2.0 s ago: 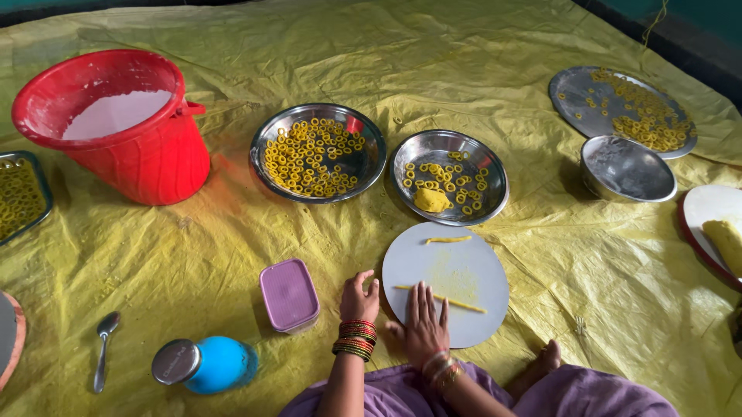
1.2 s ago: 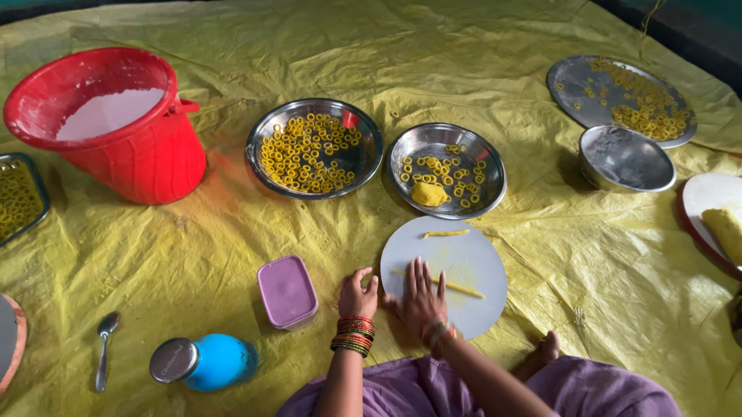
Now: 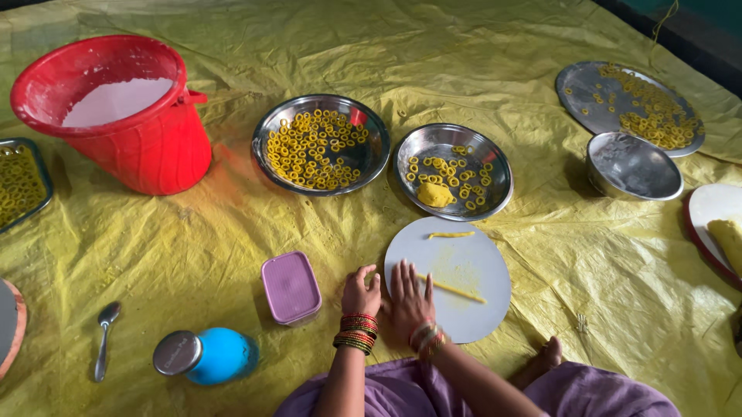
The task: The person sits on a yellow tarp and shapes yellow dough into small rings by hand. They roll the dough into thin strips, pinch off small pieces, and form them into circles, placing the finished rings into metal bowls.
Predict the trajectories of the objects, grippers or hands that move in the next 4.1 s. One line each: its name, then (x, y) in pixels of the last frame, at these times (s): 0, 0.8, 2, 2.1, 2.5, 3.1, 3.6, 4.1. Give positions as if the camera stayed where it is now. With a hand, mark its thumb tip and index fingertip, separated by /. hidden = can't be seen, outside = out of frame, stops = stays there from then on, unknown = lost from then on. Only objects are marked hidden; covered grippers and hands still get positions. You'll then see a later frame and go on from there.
long yellow dough strip: (438, 285) (445, 266) (439, 279) (441, 266) (438, 287) (441, 289) (445, 272) (452, 260)
right hand: (380, 299)/(399, 264) (390, 257)/(411, 230) (417, 303)/(442, 269) (421, 276)/(448, 248) (416, 319)/(443, 285) (419, 317)/(450, 287) (428, 286)/(461, 261) (446, 255)/(478, 233)

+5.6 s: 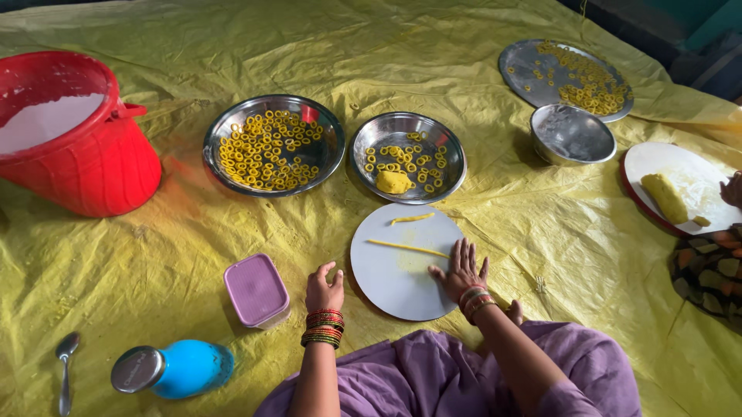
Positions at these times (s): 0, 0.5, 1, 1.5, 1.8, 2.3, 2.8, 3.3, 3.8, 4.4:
long yellow dough strip: (422, 249) (418, 248) (419, 251) (419, 254) (413, 256) (411, 263) (410, 273) (412, 264) (406, 282) (405, 282)
left hand: (341, 271)/(334, 264) (341, 272)/(334, 265) (342, 272)/(335, 266) (344, 271)/(337, 265) (342, 272)/(335, 266) (345, 272)/(339, 266) (346, 271)/(339, 265) (344, 272)/(336, 266) (344, 274)/(338, 263) (373, 279)/(371, 266)
right hand: (429, 266)/(458, 239) (431, 258)/(456, 234) (406, 280)/(433, 254) (408, 289)/(434, 260) (396, 260)/(422, 234) (391, 279)/(420, 252) (391, 302)/(419, 270) (381, 268)/(412, 240) (437, 274)/(441, 254) (438, 295)/(436, 291)

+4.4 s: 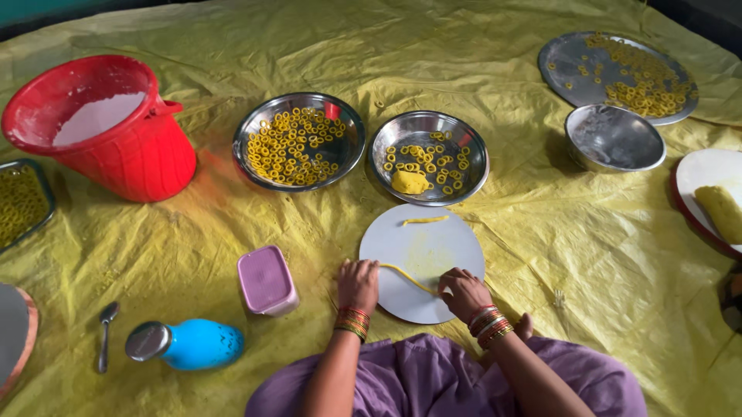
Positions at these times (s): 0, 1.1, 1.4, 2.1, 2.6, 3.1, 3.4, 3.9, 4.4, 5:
long yellow dough strip: (410, 279) (406, 274) (411, 271) (416, 271) (431, 271) (418, 264) stops
small yellow dough ring: hidden hidden hidden hidden (399, 268) (406, 272) (409, 271) (415, 276) stops
left hand: (378, 273)/(378, 260) (391, 271)/(390, 263) (408, 270)/(407, 258) (403, 275)/(413, 256) (399, 276)/(398, 253) (410, 276)/(403, 259) (410, 274)/(405, 261) (413, 275)/(410, 261) stops
right hand: (443, 294)/(441, 291) (411, 287)/(405, 276) (411, 285)/(404, 279) (414, 282)/(408, 280) (425, 272)/(419, 260) (426, 271)/(426, 257) (427, 272)/(424, 258) (426, 269)/(421, 257) (425, 268)/(414, 261) (426, 272)/(413, 272)

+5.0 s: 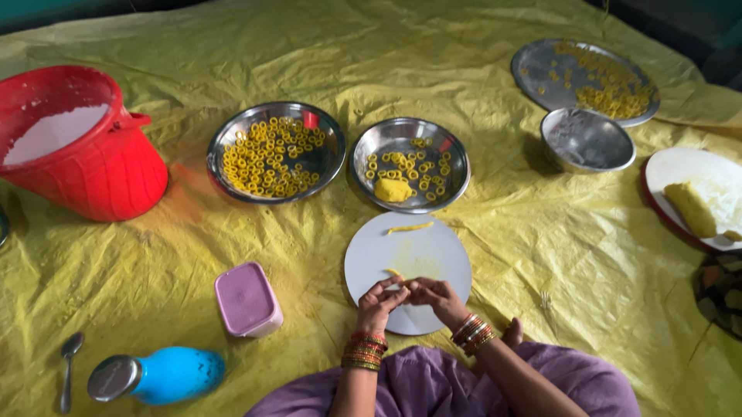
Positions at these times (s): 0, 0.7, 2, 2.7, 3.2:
long yellow dough strip: (398, 276) (398, 276) (407, 297) (399, 285) (424, 286)
small yellow dough ring: (406, 286) (407, 295) (431, 200) hidden hidden
left hand: (403, 290)/(402, 278) (405, 285)/(404, 276) (382, 278)/(378, 268) (385, 289)/(382, 270) (407, 287)/(414, 282)
right hand: (415, 285)/(402, 285) (420, 298)/(407, 288) (477, 187)/(442, 188) (408, 285)/(409, 282) (430, 279)/(427, 280)

